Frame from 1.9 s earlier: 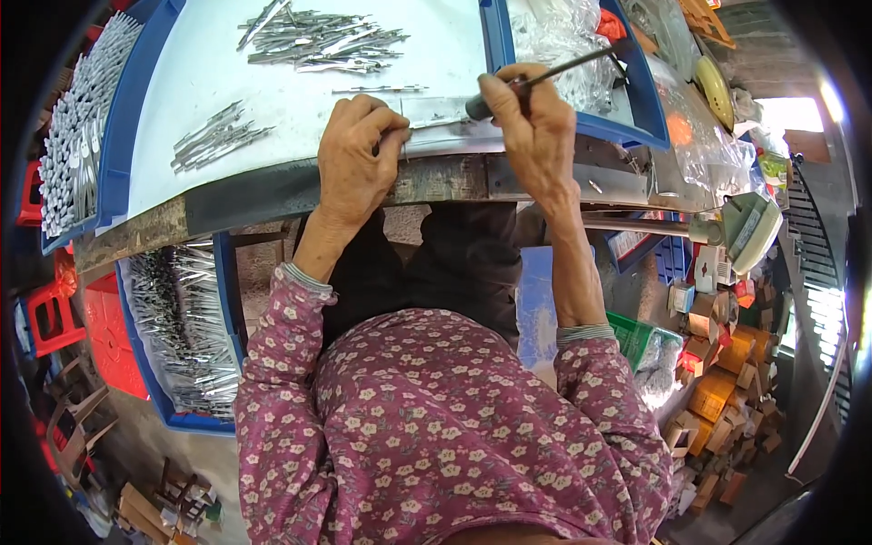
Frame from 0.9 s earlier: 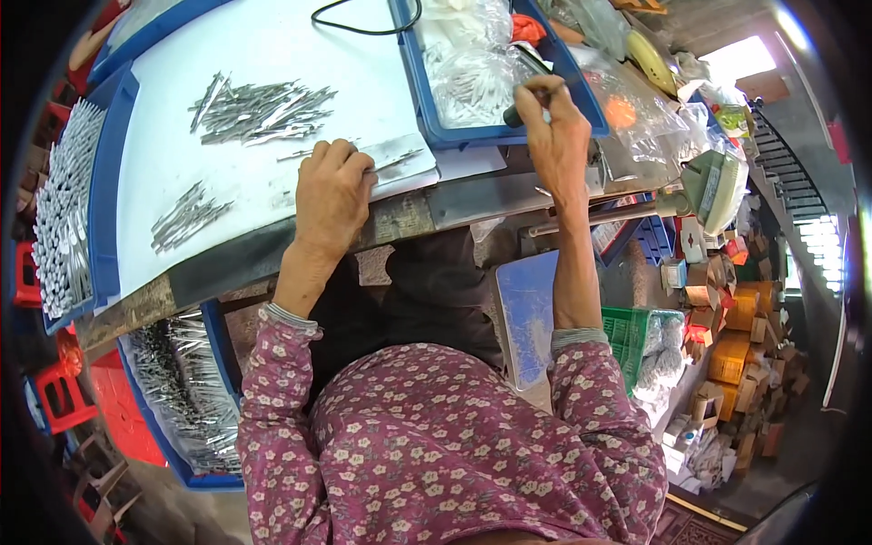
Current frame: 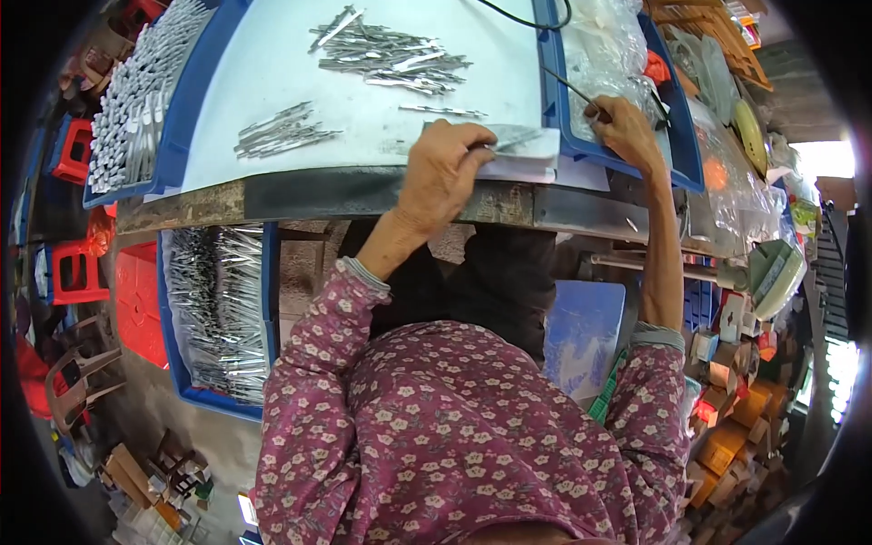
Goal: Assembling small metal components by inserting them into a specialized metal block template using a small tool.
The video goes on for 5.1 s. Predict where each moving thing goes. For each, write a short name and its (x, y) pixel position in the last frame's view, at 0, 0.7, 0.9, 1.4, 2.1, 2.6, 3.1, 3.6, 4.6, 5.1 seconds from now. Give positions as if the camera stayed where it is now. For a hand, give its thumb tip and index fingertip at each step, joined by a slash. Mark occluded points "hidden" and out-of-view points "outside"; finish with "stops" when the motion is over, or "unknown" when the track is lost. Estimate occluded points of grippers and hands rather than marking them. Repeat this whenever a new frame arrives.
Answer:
black-handled metal tool: (590, 102) (587, 99) (585, 100) (583, 101) (584, 100) (586, 99) (591, 96) (605, 101) (643, 127) (626, 131)
slim metal rod component: (501, 144) (519, 142) (517, 138) (521, 139) (524, 144) (505, 122) (409, 107) (290, 105) hidden hidden
slim metal rod component: (441, 110) (441, 110) (441, 110) (441, 110) (441, 110) (441, 110) (441, 110) (441, 110) (445, 110) (456, 93)
small silver metal clip: hidden hidden hidden hidden hidden hidden hidden hidden (596, 116) (578, 127)
left hand: (484, 152)/(488, 139) (499, 147)/(526, 127) (497, 140)/(526, 121) (498, 148)/(521, 129) (518, 152)/(521, 140) (496, 137)/(496, 133) (420, 113)/(420, 99) (285, 116)/(289, 105) (409, 113)/(412, 105) (404, 99)/(406, 89)
right hand: (597, 119)/(594, 113) (593, 119)/(592, 115) (591, 120)/(592, 116) (588, 118)/(587, 110) (588, 118)/(589, 110) (589, 117)/(591, 108) (594, 113)/(595, 105) (600, 117)/(603, 112) (615, 107)/(611, 110) (596, 114)/(596, 117)

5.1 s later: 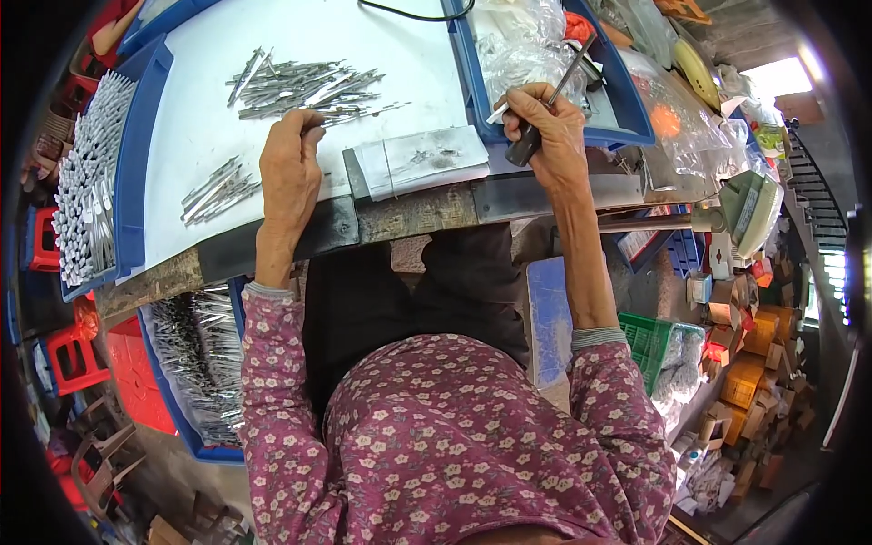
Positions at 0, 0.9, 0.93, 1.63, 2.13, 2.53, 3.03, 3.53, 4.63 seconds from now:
black-handled metal tool: (550, 102) (452, 193) (449, 196) (454, 222) (445, 165) (456, 108) (483, 135) (530, 135) (499, 81)
slim metal rod component: (357, 116) (390, 194) (389, 194) (389, 193) (396, 173) (397, 175) (406, 176) (413, 174) (306, 190)
small silver metal clip: (499, 112) (417, 192) (415, 193) (408, 193) hidden hidden hidden hidden hidden
left hand: (319, 131)/(319, 120) (388, 191)/(395, 182) (387, 190)/(395, 181) (383, 187)/(391, 180) (381, 170)/(384, 163) (382, 177)/(384, 171) (385, 175)/(387, 171) (382, 176)/(382, 173) (292, 200)/(290, 192)
right hand: (513, 94)/(515, 96) (436, 200)/(442, 191) (437, 201)/(442, 192) (449, 215)/(433, 203) (453, 166)/(435, 155) (410, 126)/(400, 108) (411, 143)/(430, 119) (464, 137)/(479, 120) (514, 94)/(502, 86)

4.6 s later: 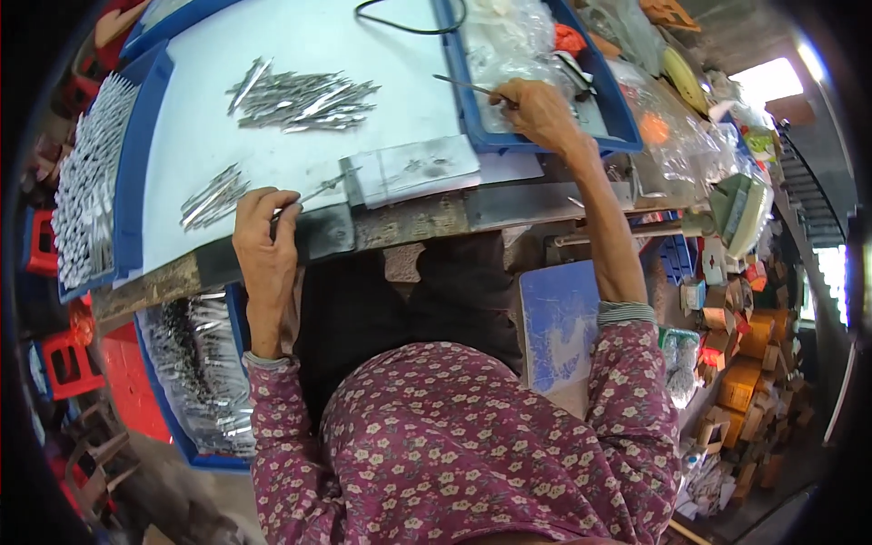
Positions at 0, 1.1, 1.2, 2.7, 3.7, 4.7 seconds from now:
black-handled metal tool: (493, 94) (513, 89) (513, 88) (560, 77) (479, 212) (456, 247)
slim metal rod component: (308, 196) (233, 194) (233, 194) hidden hidden hidden
small silver metal clip: hidden hidden hidden (525, 80) (423, 176) (403, 206)
left hand: (293, 208)/(291, 199) (225, 203)/(223, 191) (234, 195)/(232, 182) (314, 136)/(314, 127) (360, 176)/(369, 173) (378, 191)/(389, 196)
right hand: (508, 107)/(497, 99) (509, 109)/(517, 116) (510, 109)/(517, 115) (528, 85)/(525, 82) (448, 200)/(436, 177) (458, 232)/(420, 213)

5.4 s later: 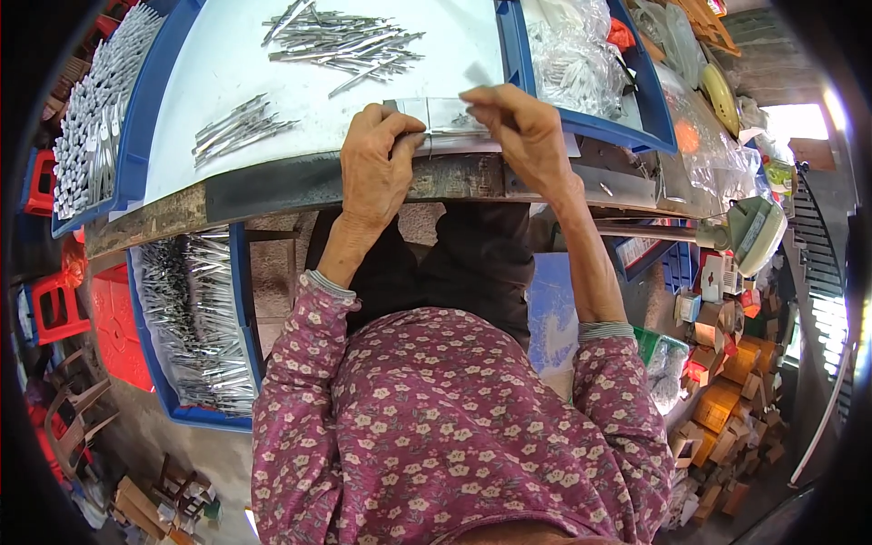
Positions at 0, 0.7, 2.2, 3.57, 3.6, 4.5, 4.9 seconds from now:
black-handled metal tool: (507, 117) (563, 88) (572, 69) (559, 70) (561, 70) (622, 73) (629, 76)
slim metal rod component: (444, 132) (453, 134) (444, 125) (232, 131) (233, 131) hidden hidden
left hand: (417, 138)/(417, 130) (417, 139)/(417, 134) (417, 133)/(421, 123) (212, 145)/(214, 135) (213, 145)/(215, 135) (328, 86)/(324, 87) (328, 76)/(331, 77)
right hand: (477, 112)/(468, 98) (474, 89)/(497, 73) (577, 81)/(573, 72) (565, 85)/(571, 79) (566, 85)/(573, 79) (591, 68)/(589, 72) (601, 66)/(598, 73)

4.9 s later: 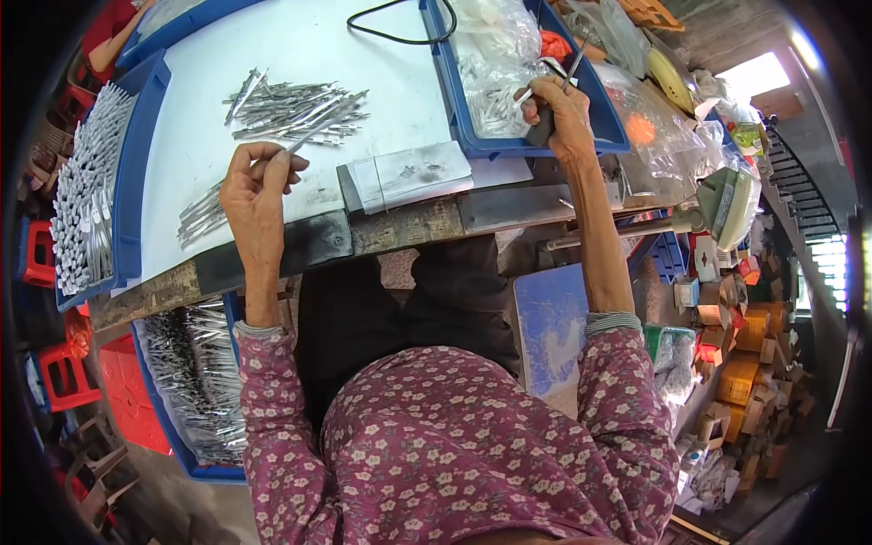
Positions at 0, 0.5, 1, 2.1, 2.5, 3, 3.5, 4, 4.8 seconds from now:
black-handled metal tool: (563, 87) (531, 99) (463, 141) (430, 236) (434, 239) (442, 206) (444, 163) (429, 141) (520, 140)
slim metal rod component: (296, 147) (414, 197) (431, 217) (383, 205) (384, 205) (393, 194) (398, 183) (394, 185) (405, 186)
small silver metal clip: (523, 98) (488, 124) (416, 155) (396, 207) (395, 206) hidden hidden hidden hidden
left hand: (282, 154)/(285, 153) (373, 182)/(380, 182) (404, 190)/(409, 199) (361, 186)/(376, 194) (366, 187)/(380, 197) (374, 182)/(383, 187) (379, 187)/(375, 183) stops
right hand: (534, 85)/(533, 93) (503, 91)/(495, 105) (419, 164)/(413, 140) (426, 217)/(405, 202) (436, 222)/(411, 210) (446, 202)/(416, 191) (435, 167)/(420, 159) (405, 163)/(407, 138) (438, 148)/(448, 138)

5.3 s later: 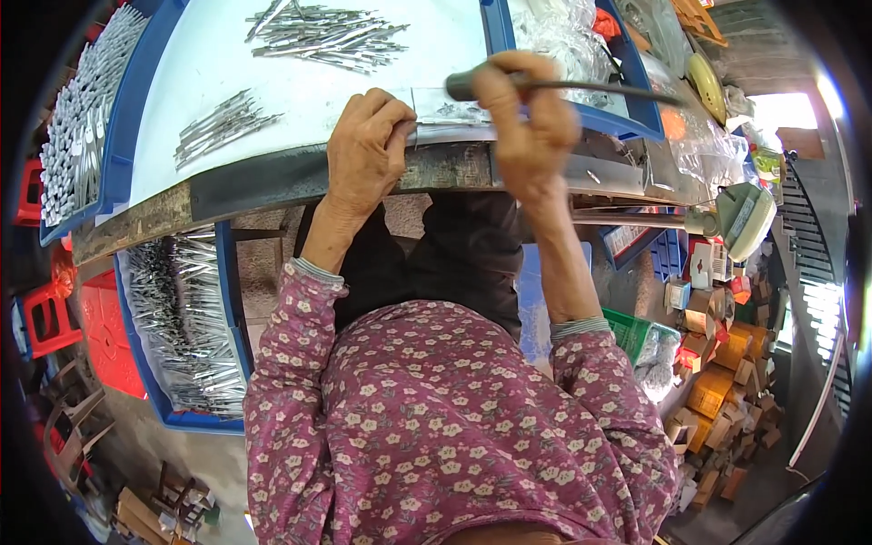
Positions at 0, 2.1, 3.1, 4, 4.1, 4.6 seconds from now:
black-handled metal tool: (537, 84) (564, 58) (582, 60) (580, 70) (574, 73) (479, 137)
slim metal rod component: (441, 124) (210, 125) hidden hidden hidden hidden
slim metal rod component: hidden hidden hidden (353, 51) (377, 71) (413, 128)
small silver metal clip: hidden hidden hidden (546, 71) (539, 74) (431, 111)
left hand: (410, 124)/(409, 120) (192, 139)/(191, 133) (265, 75)/(270, 63) (323, 67)/(325, 53) (350, 82)/(355, 67) (403, 136)/(419, 107)
right hand: (454, 91)/(474, 77) (554, 71)/(554, 69) (554, 68)/(549, 43) (553, 68)/(538, 50) (540, 75)/(529, 56) (473, 134)/(448, 106)

